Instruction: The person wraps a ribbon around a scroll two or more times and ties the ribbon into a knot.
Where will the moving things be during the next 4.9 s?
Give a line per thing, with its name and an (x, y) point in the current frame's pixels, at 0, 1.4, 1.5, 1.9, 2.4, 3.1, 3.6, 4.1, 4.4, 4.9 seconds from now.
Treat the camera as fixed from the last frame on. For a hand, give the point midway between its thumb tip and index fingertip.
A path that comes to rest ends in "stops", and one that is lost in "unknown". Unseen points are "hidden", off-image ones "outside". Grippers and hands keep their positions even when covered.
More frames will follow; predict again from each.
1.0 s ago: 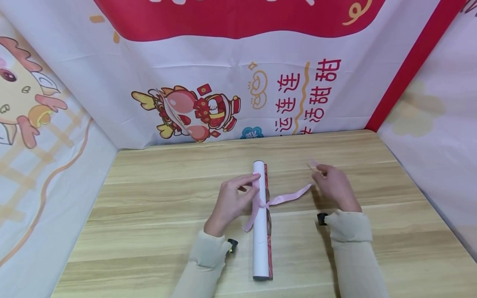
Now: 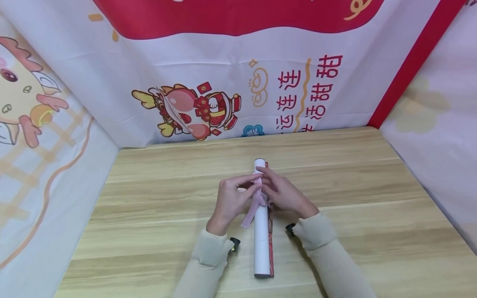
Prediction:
left hand: (257, 180) (256, 184) (256, 184) (256, 185) (254, 190) stops

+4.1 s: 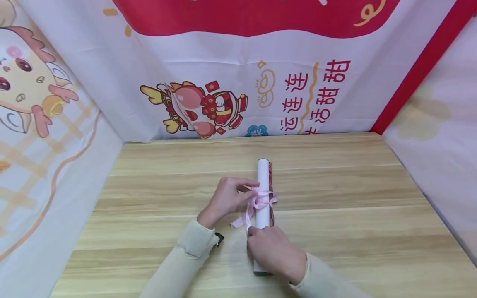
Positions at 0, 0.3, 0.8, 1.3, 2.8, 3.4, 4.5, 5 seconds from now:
right hand: (250, 248) (246, 247) (297, 217) (267, 216) (253, 213) (281, 210) (259, 199) (258, 198)

